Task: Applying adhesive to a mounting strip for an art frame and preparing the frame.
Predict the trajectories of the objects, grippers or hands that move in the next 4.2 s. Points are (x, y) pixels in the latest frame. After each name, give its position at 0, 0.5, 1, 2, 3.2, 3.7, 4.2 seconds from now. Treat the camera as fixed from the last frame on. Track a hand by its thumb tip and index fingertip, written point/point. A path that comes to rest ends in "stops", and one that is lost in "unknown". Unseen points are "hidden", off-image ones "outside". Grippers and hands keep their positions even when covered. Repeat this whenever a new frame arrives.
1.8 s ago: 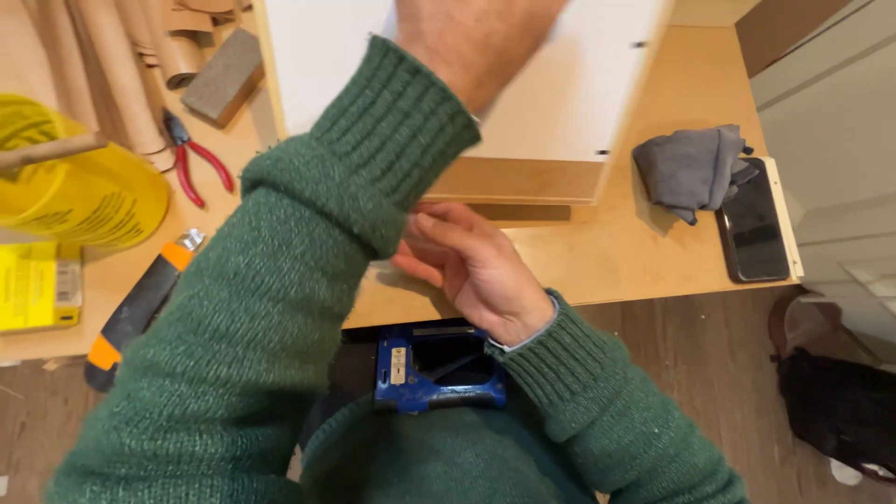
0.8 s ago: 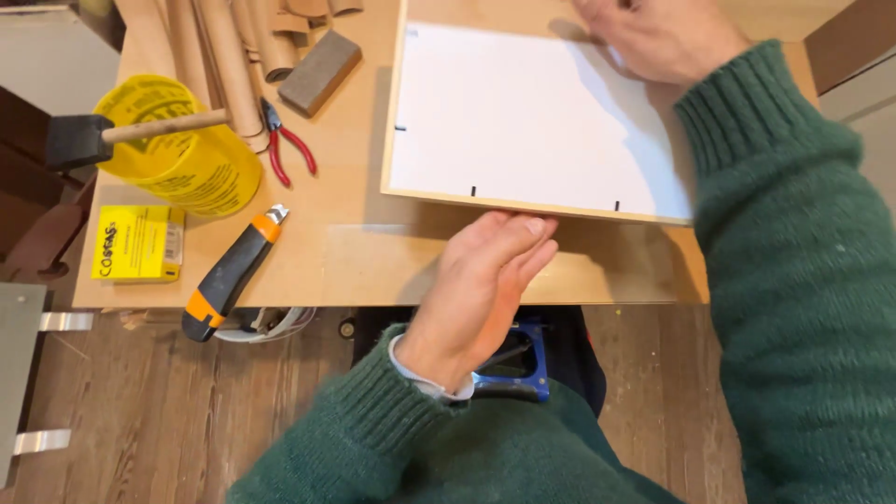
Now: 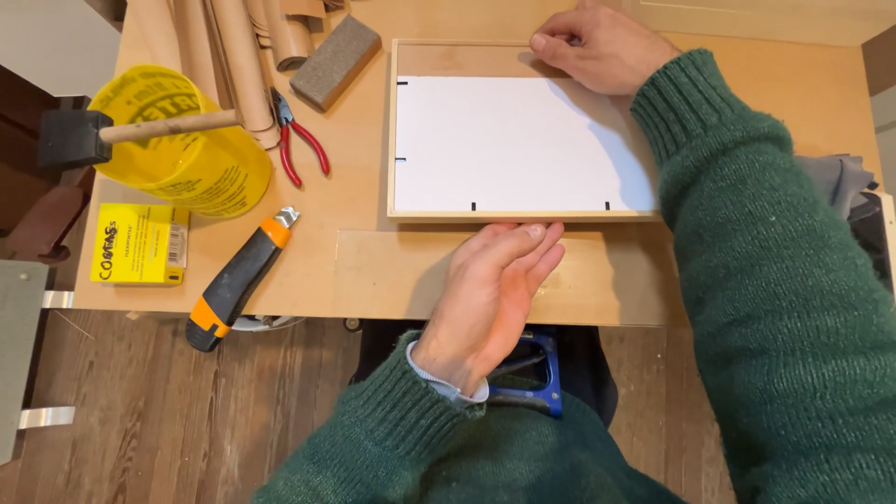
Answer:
gray cloth: (837, 185) (837, 185) (837, 185) (806, 211) (800, 213) (795, 213) (800, 159)
left hand: (527, 230)/(540, 223) (525, 233)/(539, 226) (526, 238)/(532, 218) (531, 238)/(535, 217) (530, 237)/(525, 218) (529, 242)/(521, 219) (434, 188)/(399, 92)
right hand: (537, 40)/(545, 43) (536, 45)/(539, 44) (716, 49)/(703, 52) (793, 198)/(816, 158) (778, 208)/(803, 169) (774, 210)/(801, 168) (764, 165)/(820, 114)

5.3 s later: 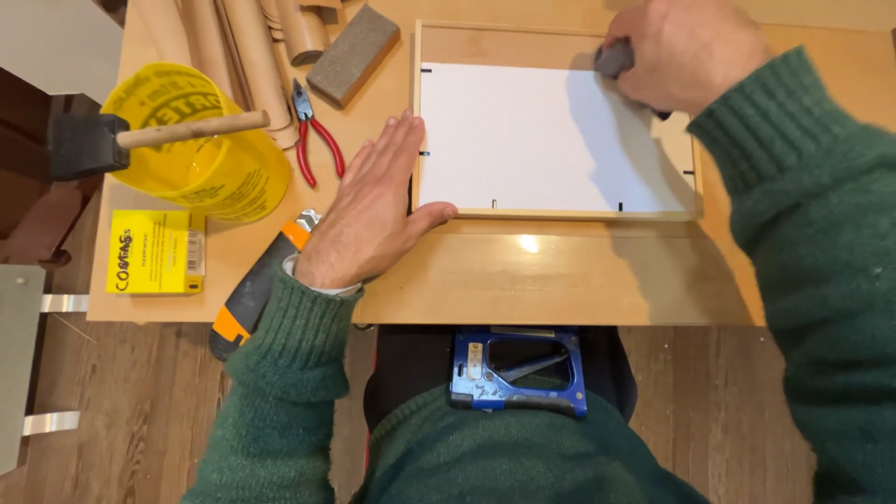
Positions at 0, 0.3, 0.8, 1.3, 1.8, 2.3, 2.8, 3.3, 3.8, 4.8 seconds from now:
gray cloth: (619, 62) (441, 58) (810, 89) (816, 104) stops
left hand: (452, 210)/(412, 120) (452, 212)/(416, 123) (456, 214)/(415, 126) (401, 252)/(351, 207) (391, 246)/(338, 203) (390, 245)/(337, 198) (394, 244)/(340, 195) (393, 245)/(341, 199) (392, 245)/(340, 199) (531, 375)/(540, 351)
right hand: (619, 73)/(609, 54) (468, 54)/(468, 48) (772, 76)/(802, 21) (376, 99)/(367, 72) (278, 108)/(283, 83) (302, 114)/(307, 97) (290, 122)/(296, 96) (297, 127)/(308, 99) (278, 119)/(293, 100) (585, 399)/(579, 369)

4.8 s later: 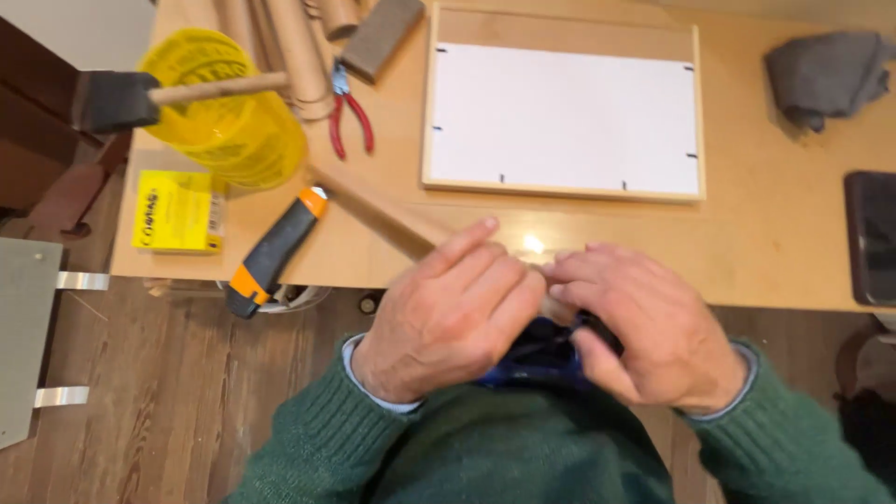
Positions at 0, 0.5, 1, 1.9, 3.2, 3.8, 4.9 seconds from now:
brown paper tape strip: (413, 231) (450, 263) (558, 298) (560, 258) (568, 256) (561, 255) (499, 262)
left hand: (516, 297)/(526, 274) (431, 315)/(463, 278) (449, 293)/(442, 278) (454, 238)/(452, 218) (494, 308)/(472, 251) (487, 303)/(475, 249) (478, 306)/(464, 256)
right hand: (568, 327)/(562, 293) (530, 375)/(534, 345) (673, 321)/(683, 312) (679, 254)/(715, 236) (669, 253)/(691, 247) (581, 305)/(592, 261) (215, 62)/(217, 46)

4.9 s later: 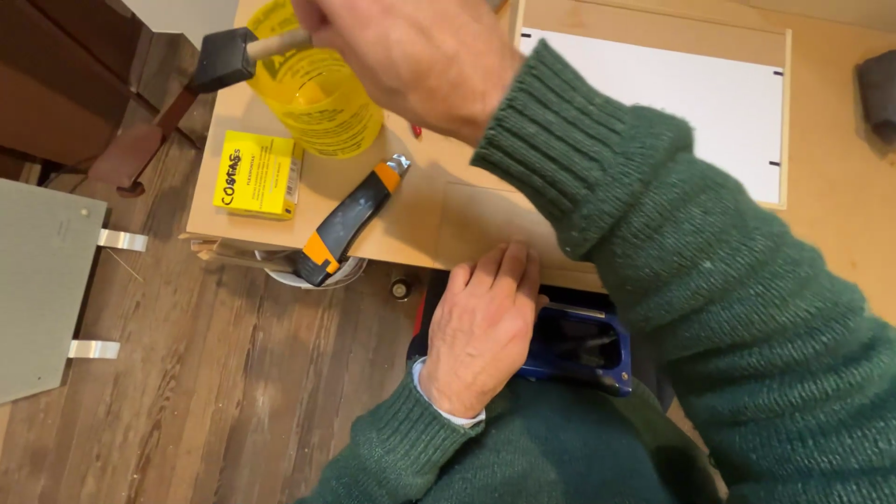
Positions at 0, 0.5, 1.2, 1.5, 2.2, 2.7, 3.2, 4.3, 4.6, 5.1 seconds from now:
brown paper tape strip: (567, 259) (574, 248) (590, 232) (615, 250) (636, 255) (630, 249) (635, 254) (636, 257) (650, 260) (650, 260)
black foam brush with wooden handle: (273, 46) (362, 60) (493, 82) (637, 205) (867, 262) (723, 250) (643, 212) (718, 270) outside (894, 285)
left hand: (540, 302)/(531, 250) (534, 301)/(525, 253) (524, 292)/(517, 244) (525, 290)/(521, 264) (523, 294)/(522, 272) (521, 292)/(522, 274) (523, 290)/(527, 272) (524, 290)/(523, 274) (523, 288)/(523, 273) (376, 247)/(361, 195)

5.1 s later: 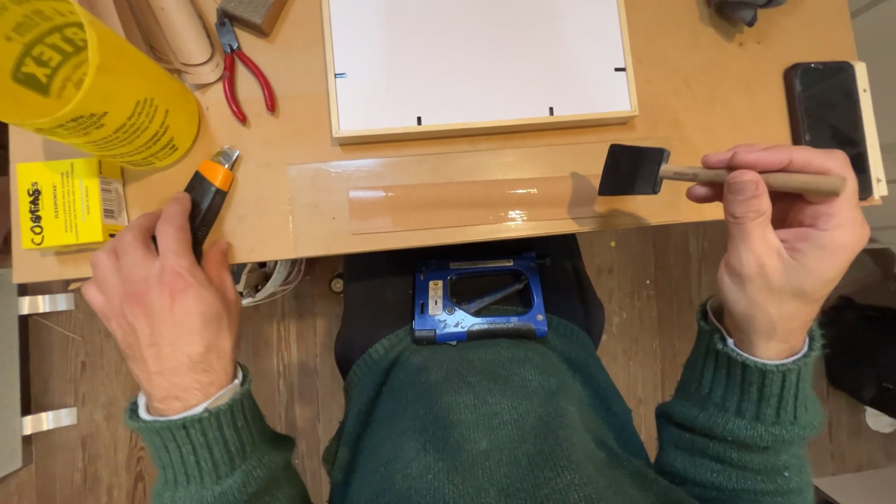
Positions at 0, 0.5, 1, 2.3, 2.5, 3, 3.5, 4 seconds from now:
black foam brush with wooden handle: (714, 176) (674, 147) (406, 176) (235, 209) (303, 154) (750, 107) (700, 131) (672, 153)
black and orange utility knife: (200, 213) (434, 256) (478, 258) (459, 284) (438, 273) (213, 194) (222, 189) (219, 195)
left hand: (225, 254)/(181, 205) (414, 289)/(416, 245) (471, 304)/(472, 255) (471, 312)/(469, 266) (454, 308)/(444, 255) (229, 223)/(189, 201) stops
right hand: (735, 162)/(748, 162) (678, 136)/(706, 116) (378, 192)/(399, 168) (247, 254)/(272, 218) (275, 191)/(286, 163) (768, 153)/(782, 168) (718, 169)/(735, 182) (695, 183)/(712, 204)

